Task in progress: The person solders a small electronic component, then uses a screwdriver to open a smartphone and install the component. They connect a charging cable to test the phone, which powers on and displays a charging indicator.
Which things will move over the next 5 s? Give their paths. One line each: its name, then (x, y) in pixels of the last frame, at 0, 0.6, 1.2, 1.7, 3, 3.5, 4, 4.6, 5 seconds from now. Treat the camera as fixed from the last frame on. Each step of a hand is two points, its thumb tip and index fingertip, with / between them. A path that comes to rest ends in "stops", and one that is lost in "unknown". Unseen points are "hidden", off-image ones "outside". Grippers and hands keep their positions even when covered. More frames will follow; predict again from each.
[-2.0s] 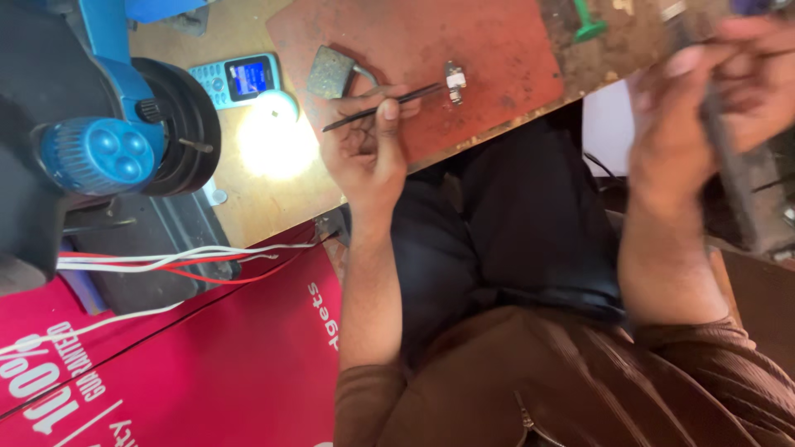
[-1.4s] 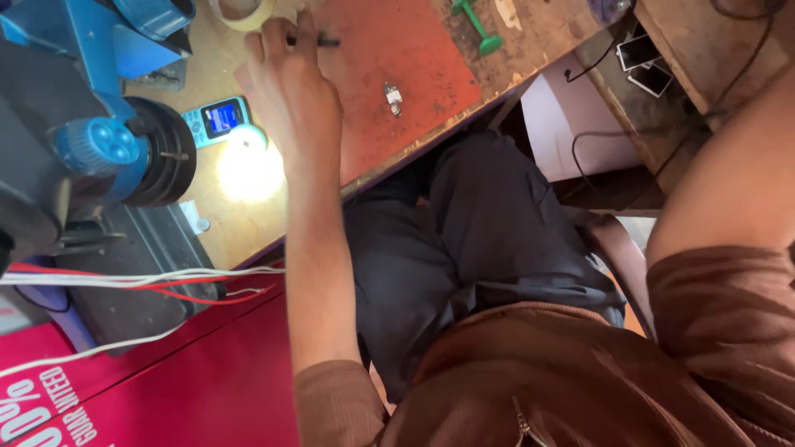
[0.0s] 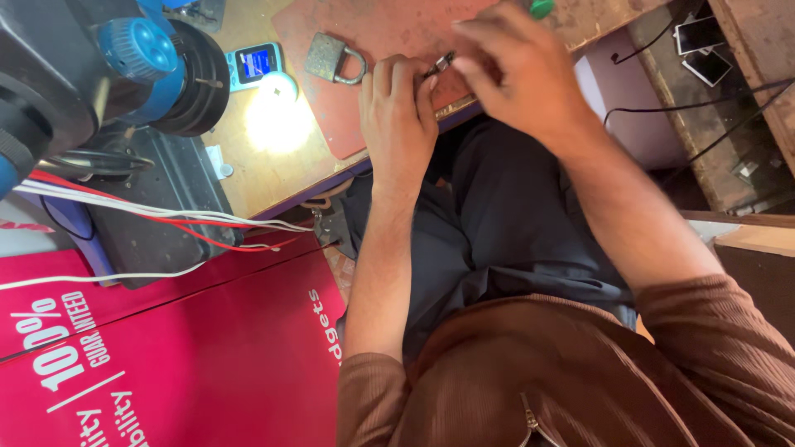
small circuit board: (440, 65) (450, 81) (465, 107) (463, 115) (481, 120) (450, 88) (449, 85) (424, 102) (428, 105)
small white sticker: (462, 58) (449, 91) (462, 118) (461, 126) (480, 131) (453, 94) hidden hidden hidden
left hand: (430, 78)/(421, 69) (446, 110)/(431, 86) (462, 127)/(441, 104) (461, 136)/(440, 112) (477, 141)/(459, 116) (444, 107)/(444, 96) (443, 98)/(441, 90) (422, 120)/(432, 104) (419, 122)/(433, 113)
right hand: (497, 76)/(498, 54) (481, 90)/(483, 101) (483, 111)/(478, 109) (484, 119)/(481, 125) (494, 120)/(496, 126) (462, 99)/(460, 93) (464, 90)/(464, 73) (446, 114)/(439, 99) (441, 114)/(442, 96)

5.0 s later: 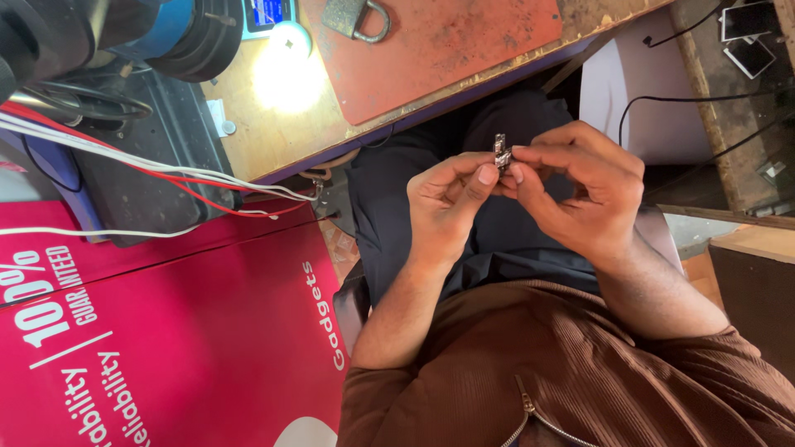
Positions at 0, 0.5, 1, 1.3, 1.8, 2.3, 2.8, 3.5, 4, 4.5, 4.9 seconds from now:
small circuit board: (501, 153) (504, 152) (504, 153) (494, 173) (508, 237) (506, 235) (493, 226) (544, 237) (545, 228) (565, 226) (553, 241)
small white sticker: hidden hidden hidden hidden hidden (502, 241) (517, 238) (574, 199) (587, 230) (586, 191) (581, 200)
left hand: (488, 170)/(503, 160) (496, 173)/(506, 160) (505, 176)/(506, 163) (489, 193)/(494, 175) (496, 247)/(493, 229) (498, 253)/(488, 242) (482, 233)/(465, 248) (530, 246)/(522, 259) (530, 223)/(527, 220) (544, 229)/(551, 235) (536, 228)/(548, 247)
right hand: (515, 164)/(521, 146) (515, 157)/(520, 144) (519, 147)/(531, 151) (507, 183)/(518, 164) (511, 241)/(524, 239) (515, 240)/(519, 244) (527, 248)/(539, 245) (570, 231)/(592, 213) (554, 228)/(596, 228) (559, 248)/(599, 203) (567, 253)/(599, 209)

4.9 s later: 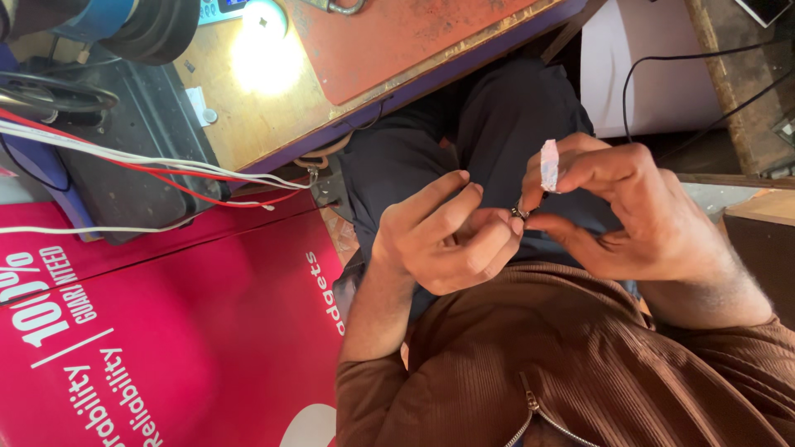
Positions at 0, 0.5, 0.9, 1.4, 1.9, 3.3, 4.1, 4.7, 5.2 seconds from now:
small circuit board: (520, 212) (520, 220) (520, 213) (499, 179) (482, 151) (448, 137) outside hidden hidden
small white sticker: (549, 165) (544, 188) (556, 176) (494, 154) (502, 132) hidden hidden hidden hidden
left hand: (502, 199)/(514, 219) (497, 208)/(518, 230) (504, 206)/(519, 223) (482, 169)/(478, 169) (466, 160)/(466, 154) (429, 143)/(428, 141) outside unknown
right hand: (540, 225)/(566, 173) (537, 234)/(567, 191) (538, 223)/(571, 184) (519, 155)/(507, 160) (502, 166)/(509, 147) (647, 130)/(667, 127) (709, 140)/(698, 166) (711, 443)/outside unknown

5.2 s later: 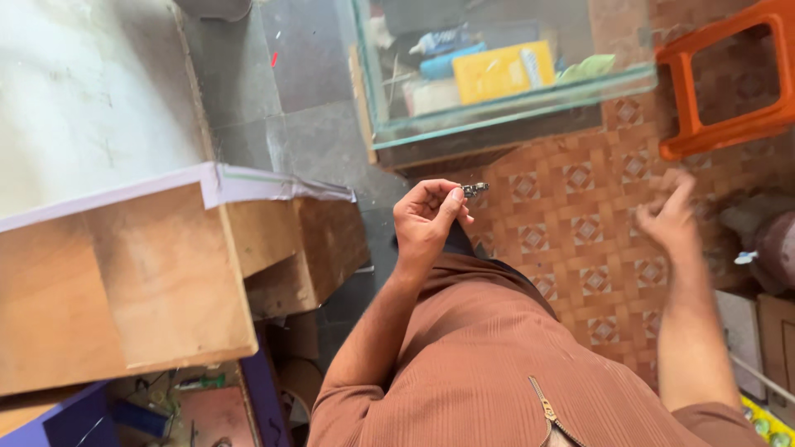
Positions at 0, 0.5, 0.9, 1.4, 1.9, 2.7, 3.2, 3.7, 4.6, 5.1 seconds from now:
small circuit board: (473, 190) outside outside outside outside outside outside outside outside outside
left hand: (458, 192)/(458, 188) (541, 1)/outside outside outside outside outside outside outside outside outside
right hand: (630, 189)/(667, 155) (709, 64)/(757, 10) outside outside outside outside unknown

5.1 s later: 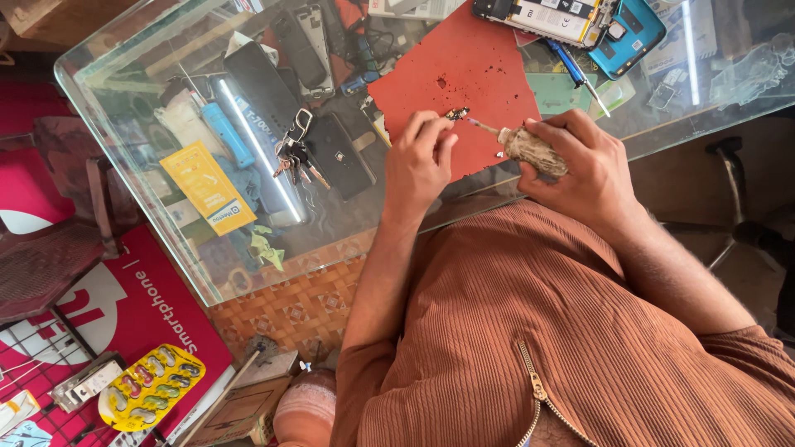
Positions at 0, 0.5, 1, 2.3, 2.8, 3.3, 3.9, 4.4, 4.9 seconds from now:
small circuit board: (455, 114) (455, 115) (479, 112) (497, 107) (496, 109) (504, 112) (504, 106) stops
needle-tip squeeze bottle: (533, 151) (532, 149) outside outside stops
left hand: (453, 135)/(447, 129) (452, 129)/(443, 109) (479, 121)/(470, 115) (492, 115)/(487, 106) (497, 117)/(489, 104) (503, 120)/(495, 106) (493, 112)/(491, 121) stops
right hand: (527, 166)/(528, 124) (527, 164)/(530, 125) outside unknown

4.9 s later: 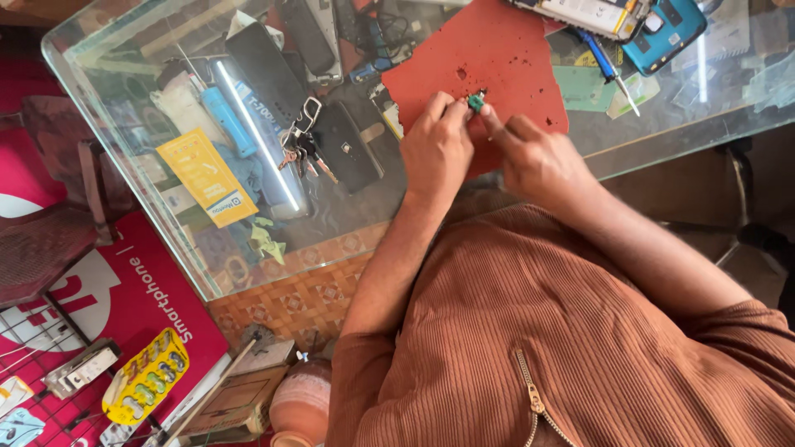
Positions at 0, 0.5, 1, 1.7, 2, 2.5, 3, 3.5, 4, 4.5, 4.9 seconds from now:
green toothbrush: (487, 114) (492, 112) (478, 107) (499, 124) (496, 123) (483, 113) (528, 115) (508, 108) (515, 105) (548, 109) (544, 90)
left hand: (466, 110)/(464, 113) (464, 111)/(462, 112) (465, 110)/(462, 113) (465, 115)/(463, 118) (462, 116)/(462, 118) (461, 112)/(460, 115) (461, 112)/(459, 77) (486, 110)/(445, 72) (492, 110)/(448, 54) (499, 112)/(476, 72) (482, 95)/(474, 93)
right hand: (514, 144)/(492, 98) (508, 139)/(484, 97) (500, 151)/(481, 106) (510, 157)/(488, 106) (509, 157)/(488, 108) (503, 152)/(481, 104) (546, 144)/(538, 106) (544, 135)/(502, 108) (550, 120)/(506, 103) (588, 132)/(543, 105) (576, 126)/(547, 85)

